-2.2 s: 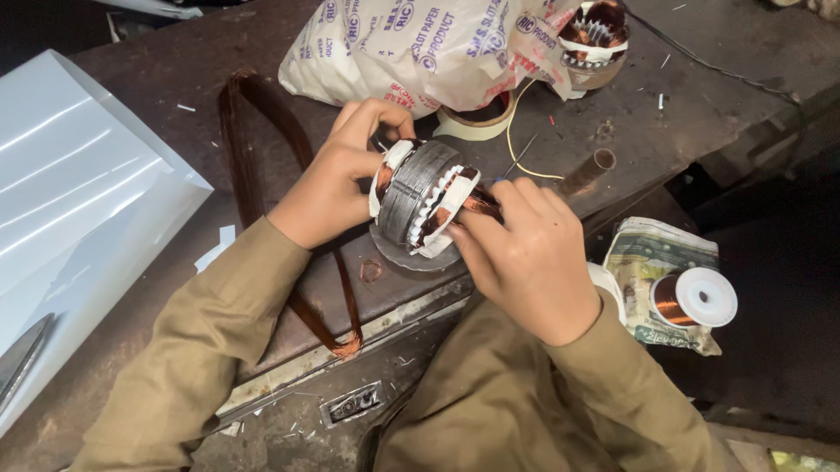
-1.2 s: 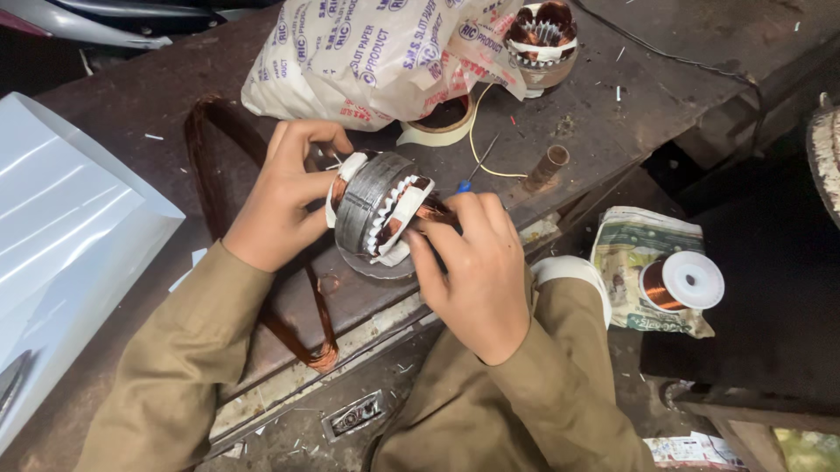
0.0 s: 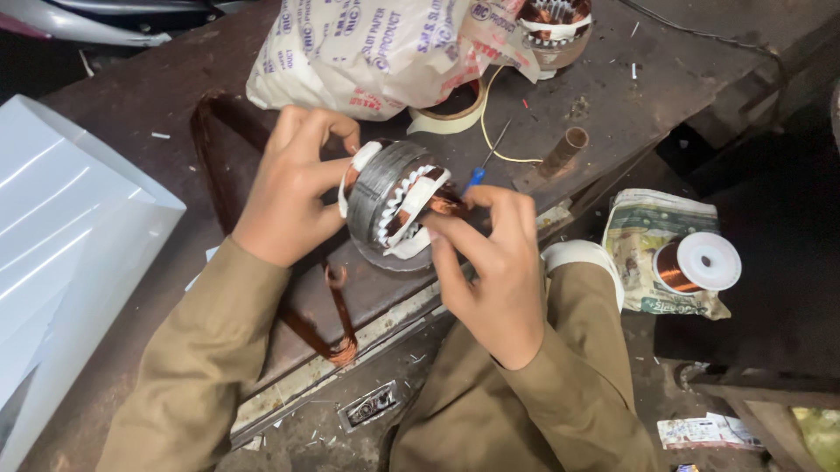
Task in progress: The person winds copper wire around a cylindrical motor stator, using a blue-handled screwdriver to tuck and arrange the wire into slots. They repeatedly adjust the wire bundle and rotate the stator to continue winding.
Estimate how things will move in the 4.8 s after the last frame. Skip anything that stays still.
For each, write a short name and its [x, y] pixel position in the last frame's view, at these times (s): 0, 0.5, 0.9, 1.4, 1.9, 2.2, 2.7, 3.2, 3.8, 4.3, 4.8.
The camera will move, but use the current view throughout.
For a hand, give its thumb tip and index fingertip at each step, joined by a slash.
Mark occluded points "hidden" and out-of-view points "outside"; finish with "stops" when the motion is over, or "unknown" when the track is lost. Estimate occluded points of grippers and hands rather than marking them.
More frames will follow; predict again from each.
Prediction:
motor stator with copper windings: [395, 198] [403, 189] [401, 194] [367, 196] [367, 196] [367, 196] [367, 196] [367, 196] [388, 167] [399, 159] [375, 166]
small white insulation paper strip: hidden hidden hidden hidden [124, 339] [182, 420] [437, 453] [431, 421] hidden hidden hidden
left hand: [363, 195]/[366, 175] [331, 187]/[362, 180] [334, 191]/[370, 168] [229, 210]/[274, 189] [204, 375]/[129, 328] [171, 440]/[163, 427] outside/[414, 470] [415, 468]/[417, 450] [360, 165]/[339, 75] [378, 177]/[349, 72] [365, 184]/[357, 84]
right hand: [441, 241]/[433, 215] [455, 257]/[432, 212] [451, 264]/[433, 219] [471, 346]/[444, 312] [445, 394]/[427, 385] [444, 406]/[428, 395] [437, 453]/[426, 430] [441, 409]/[435, 394] [396, 253]/[391, 232] [389, 234]/[382, 220] [404, 237]/[391, 221]

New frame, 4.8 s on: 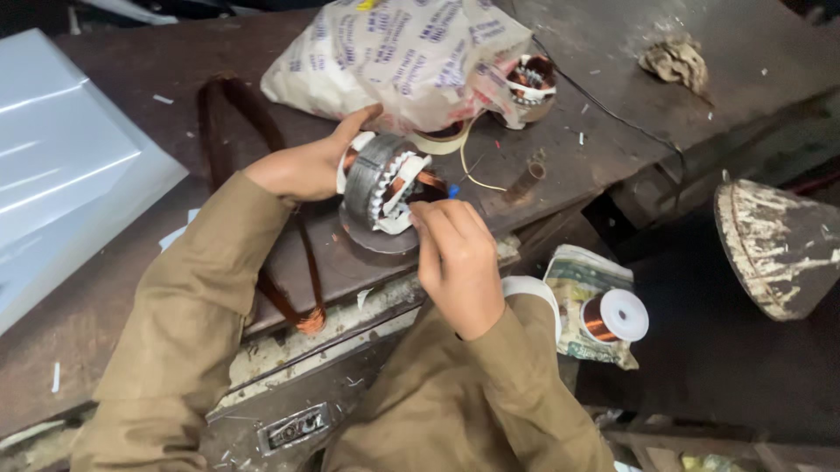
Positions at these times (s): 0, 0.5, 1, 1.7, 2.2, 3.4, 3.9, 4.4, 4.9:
motor stator with copper windings: [385, 181] [392, 191] [398, 189] [393, 188] [397, 195] [394, 193] [403, 187] [404, 196] [401, 188]
left hand: [379, 190]/[386, 110] [387, 195]/[395, 124] [384, 191]/[397, 117] [385, 189]/[408, 144] [337, 153]/[353, 148] [410, 267]/[395, 226] [403, 249]/[381, 220] [403, 253]/[380, 219] [407, 252]/[397, 223]
right hand: [424, 226]/[418, 210] [422, 219]/[428, 212] [447, 244]/[427, 213] [447, 261]/[420, 216] [485, 374]/[482, 368] [441, 265]/[421, 234] [422, 236]/[437, 220] [434, 246]/[442, 222] [430, 239]/[428, 218]

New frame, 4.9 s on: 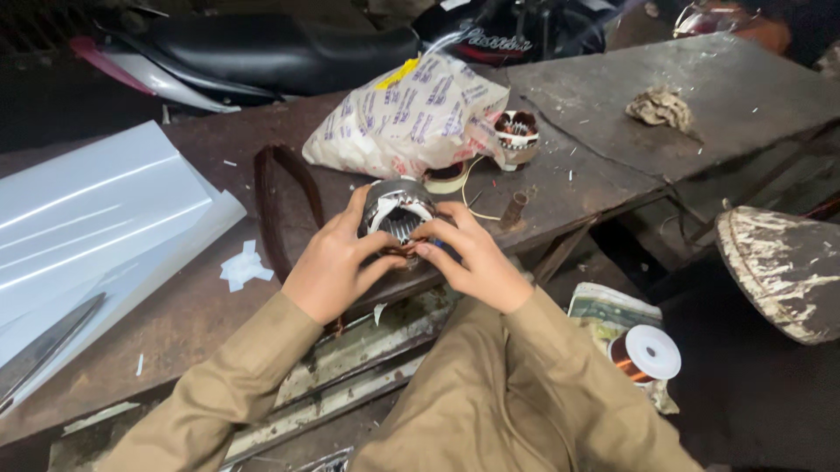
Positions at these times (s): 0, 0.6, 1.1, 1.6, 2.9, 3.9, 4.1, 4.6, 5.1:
motor stator with copper windings: [398, 218] [409, 236] [401, 222] [403, 228] [410, 234] [403, 213] [398, 213] stops
left hand: [401, 265]/[391, 242] [390, 233]/[399, 186] [399, 238]/[368, 190] [392, 252]/[372, 198] [415, 227]/[424, 187] [377, 261]/[401, 251] [378, 263]/[403, 247] [379, 265]/[403, 257] [376, 263]/[398, 256]
right hand: [421, 257]/[419, 240] [413, 254]/[431, 205] [411, 234]/[426, 201] [407, 259]/[410, 226] [423, 264]/[451, 227] [411, 240]/[414, 242] [398, 250]/[400, 249] [406, 249]/[410, 252] [394, 265]/[398, 266]

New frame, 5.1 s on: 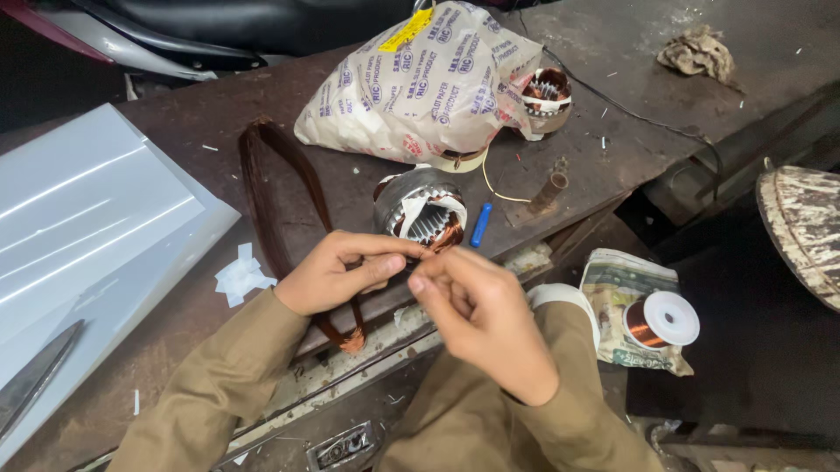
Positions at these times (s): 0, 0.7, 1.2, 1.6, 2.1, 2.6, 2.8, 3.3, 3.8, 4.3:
motor stator with copper windings: [423, 211] [419, 210] [424, 209] [424, 213] [428, 213] [439, 214] [441, 210] [432, 212] [432, 212] [428, 222]
left hand: [400, 264]/[423, 252] [397, 260]/[419, 244] [398, 263]/[420, 248] [398, 265]/[420, 248] [403, 289]/[390, 280] [401, 283]/[417, 274] [403, 282]/[414, 272] [403, 283]/[415, 271] [403, 282]/[415, 267] [389, 261]/[385, 241]
right hand: [427, 274]/[430, 273] [414, 259]/[416, 260] [430, 248]/[432, 248] [427, 259]/[426, 253] [419, 292]/[403, 287] [452, 270]/[480, 262] [428, 280]/[427, 265] [422, 285]/[424, 268] [421, 282]/[422, 263] [458, 236]/[460, 229]

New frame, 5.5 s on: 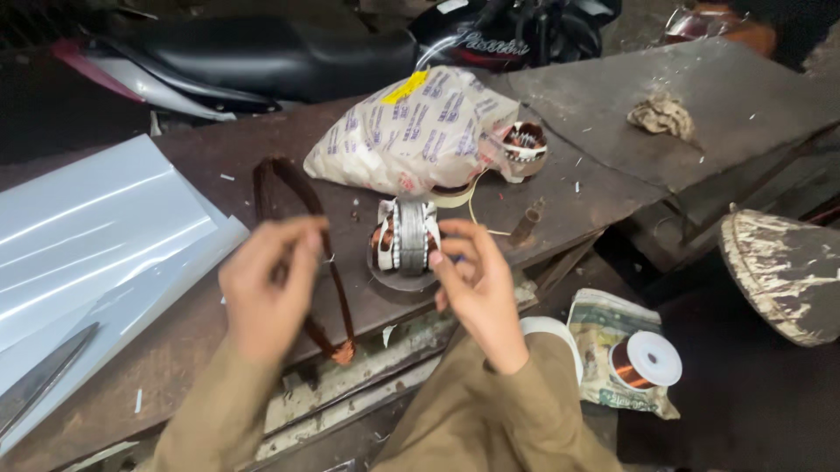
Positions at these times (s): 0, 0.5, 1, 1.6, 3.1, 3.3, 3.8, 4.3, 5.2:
motor stator with copper windings: [406, 236] [407, 216] [416, 224] [415, 225] [427, 223] [427, 223] [425, 233] [425, 222] [427, 224]
left hand: [313, 237]/[318, 225] [419, 262]/[401, 224] [411, 276]/[403, 253] [411, 268]/[405, 254] [421, 254]/[398, 204] [435, 249]/[399, 175] [422, 275]/[407, 193] [428, 249]/[407, 178] [427, 246]/[405, 189]
right hand: [432, 250]/[442, 219] [441, 257]/[434, 231] [440, 283]/[432, 249] [437, 263]/[433, 244] [442, 262]/[450, 248] [442, 241]/[462, 203] [436, 269]/[430, 180] [429, 245]/[434, 169] [456, 233]/[469, 183]

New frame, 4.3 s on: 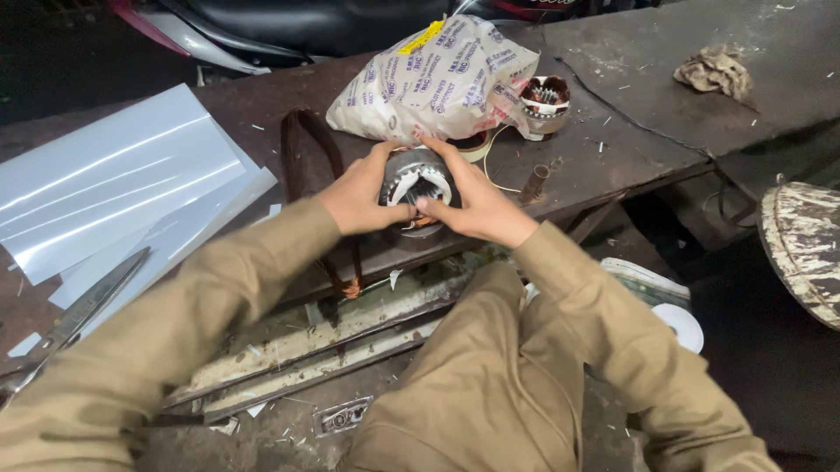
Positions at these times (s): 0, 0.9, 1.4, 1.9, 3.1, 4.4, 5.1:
left hand: [419, 213]/[404, 144] [417, 210]/[402, 154] [385, 130]/[406, 143] [386, 123]/[398, 149] [389, 126]/[397, 145] [395, 130]/[395, 150] [402, 134]/[395, 153]
right hand: [418, 208]/[424, 134] [447, 198]/[464, 150] [509, 150]/[482, 203] [465, 169]/[456, 207] [532, 184]/[505, 230] [449, 193]/[451, 215] [445, 169]/[452, 213]

